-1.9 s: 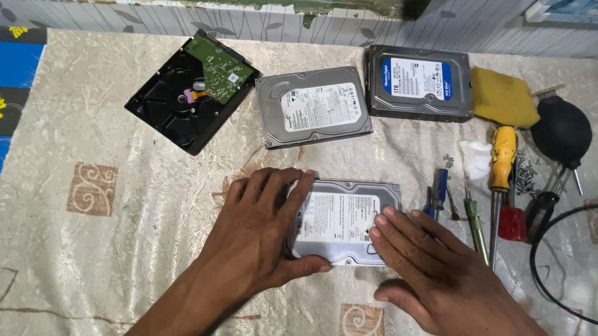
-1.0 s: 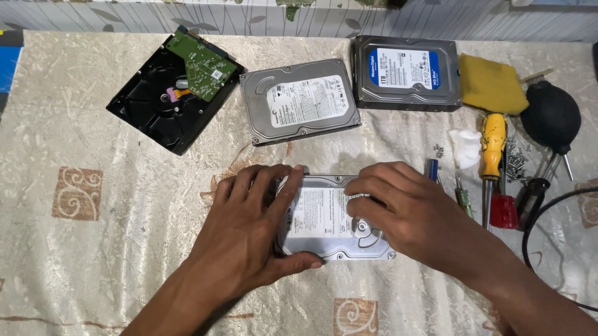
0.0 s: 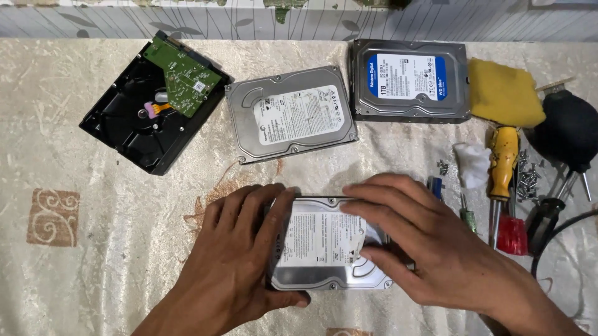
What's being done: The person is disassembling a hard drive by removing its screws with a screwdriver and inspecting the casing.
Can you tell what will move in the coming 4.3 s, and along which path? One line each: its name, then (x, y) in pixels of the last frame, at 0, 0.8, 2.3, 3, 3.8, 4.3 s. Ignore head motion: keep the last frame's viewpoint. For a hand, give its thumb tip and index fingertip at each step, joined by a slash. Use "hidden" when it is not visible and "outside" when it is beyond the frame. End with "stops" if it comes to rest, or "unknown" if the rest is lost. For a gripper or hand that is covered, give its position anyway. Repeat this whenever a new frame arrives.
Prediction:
left hand: (306, 306)/(291, 190) (300, 307)/(290, 191) (358, 265)/(339, 262) (352, 259)/(343, 251) (343, 285)/(343, 261) (337, 314)/(341, 266)
right hand: (358, 254)/(342, 208) (359, 295)/(354, 193) (367, 293)/(350, 209) (366, 287)/(349, 194) (369, 311)/(351, 220) (361, 318)/(351, 253)

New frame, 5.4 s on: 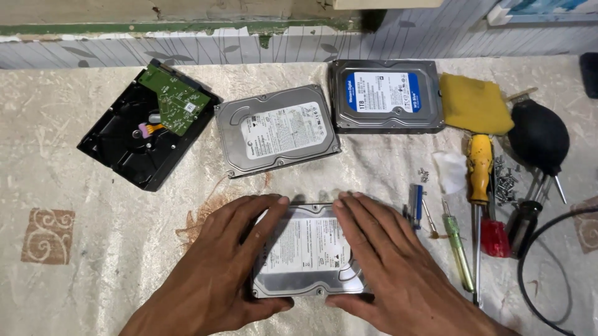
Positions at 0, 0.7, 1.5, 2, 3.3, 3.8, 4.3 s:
green precision screwdriver: (458, 248) (458, 248) (458, 248) (458, 248) (458, 248) (463, 251) (483, 234)
left hand: (289, 308)/(285, 203) (293, 324)/(266, 200) (306, 281)/(295, 209) (315, 296)/(306, 223) (361, 300)/(351, 267) (349, 265)/(340, 242) (391, 218)/(395, 204)
right hand: (326, 302)/(336, 203) (345, 317)/(341, 199) (346, 319)/(327, 245) (345, 314)/(339, 241) (464, 228)/(469, 233) (446, 244)/(468, 245) (469, 238)/(490, 235)

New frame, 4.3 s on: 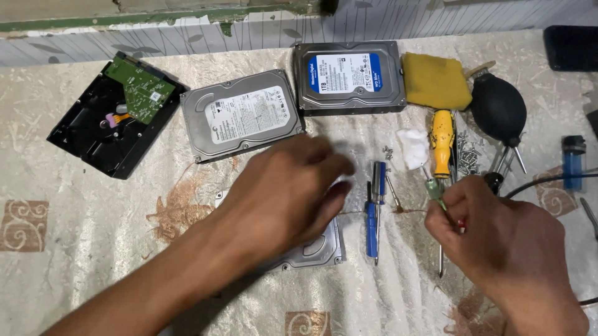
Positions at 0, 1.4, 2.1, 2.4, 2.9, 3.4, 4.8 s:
green precision screwdriver: (443, 204) (469, 169) (468, 168) (441, 199) (416, 227) stops
small silver screw: hidden hidden (393, 154) (386, 150) (365, 213) (351, 243) (280, 233)
left hand: (345, 189)/(350, 176) (379, 147)/(386, 149) (387, 137)/(377, 153) (379, 155)/(383, 151) (361, 211)/(367, 194) (352, 236)/(357, 210) (292, 236)/(289, 227)
right hand: (434, 210)/(455, 207) (461, 168)/(476, 163) (456, 165)/(469, 161) (436, 204)/(450, 201) (418, 207)/(433, 195) (355, 241)/(359, 230) (307, 244)/(290, 232)

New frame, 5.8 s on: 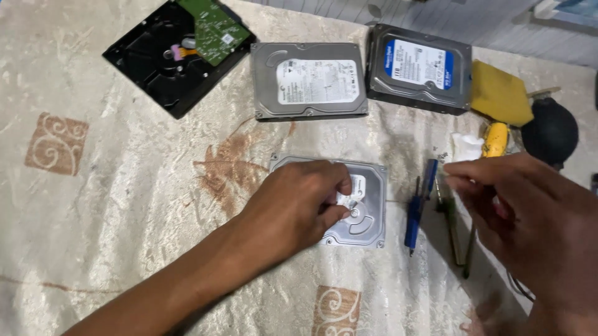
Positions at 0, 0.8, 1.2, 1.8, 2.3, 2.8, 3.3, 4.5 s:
screwdriver with translucent dark blue handle: (425, 197) (425, 197) (424, 200) (474, 196) (437, 223) (413, 225) (404, 223) (412, 220)
left hand: (343, 214)/(344, 199) (341, 216)/(357, 217) (338, 220)/(364, 218) (337, 218)/(360, 218) (350, 213)/(361, 212) (346, 214)/(350, 211) (343, 214)/(351, 202) (344, 215)/(357, 209)
right hand: (459, 181)/(447, 170) (436, 202)/(446, 209) (416, 187)/(434, 195) (467, 185)/(481, 188) (434, 238)/(501, 213) (417, 251)/(436, 211) (409, 252)/(425, 222) (429, 261)/(431, 222)

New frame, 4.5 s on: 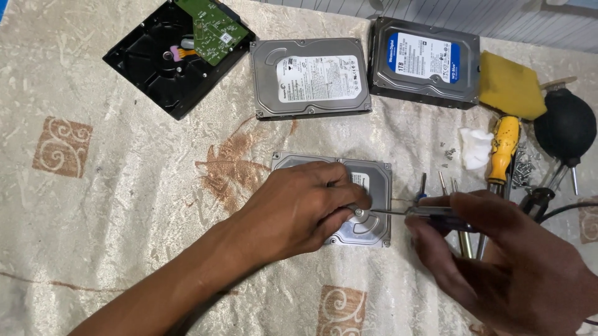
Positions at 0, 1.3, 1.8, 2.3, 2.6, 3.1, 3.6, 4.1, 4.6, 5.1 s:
screwdriver with translucent dark blue handle: (422, 216) (398, 213) (404, 221) (403, 217) (411, 213) (411, 214) (409, 218) (398, 219) (400, 224) (404, 208)
right hand: (440, 258)/(442, 218) (389, 239)/(408, 204) (385, 227)/(415, 218) (396, 218)/(415, 194) (413, 226)/(411, 192) (409, 218)/(419, 192) (409, 233)/(411, 201) (382, 232)/(418, 200) (389, 235)/(428, 214) (384, 173)/(440, 217)

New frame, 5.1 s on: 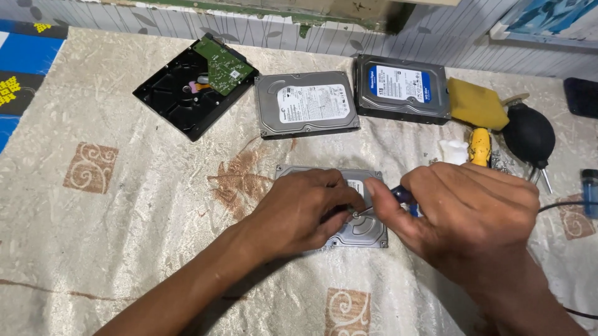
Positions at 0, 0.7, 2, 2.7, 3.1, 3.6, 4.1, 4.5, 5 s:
screwdriver with translucent dark blue handle: (390, 199) (376, 215) (382, 216) (373, 210) (384, 209) (393, 200) (384, 206) stops
left hand: (343, 215)/(360, 208) (345, 212)/(357, 207) (345, 220)/(345, 215) (343, 221)/(361, 209) (344, 229)/(363, 209) (356, 249)/(365, 196) (350, 250)/(358, 210) (349, 250)/(358, 205) (364, 220)/(364, 207)
right hand: (370, 170)/(421, 204) (384, 228)/(362, 223) (409, 241)/(366, 212) (378, 221)/(371, 208) (353, 207)/(413, 211) (362, 226)/(358, 191) (368, 227)/(385, 192) (354, 192)/(413, 226) (371, 248)/(403, 196)

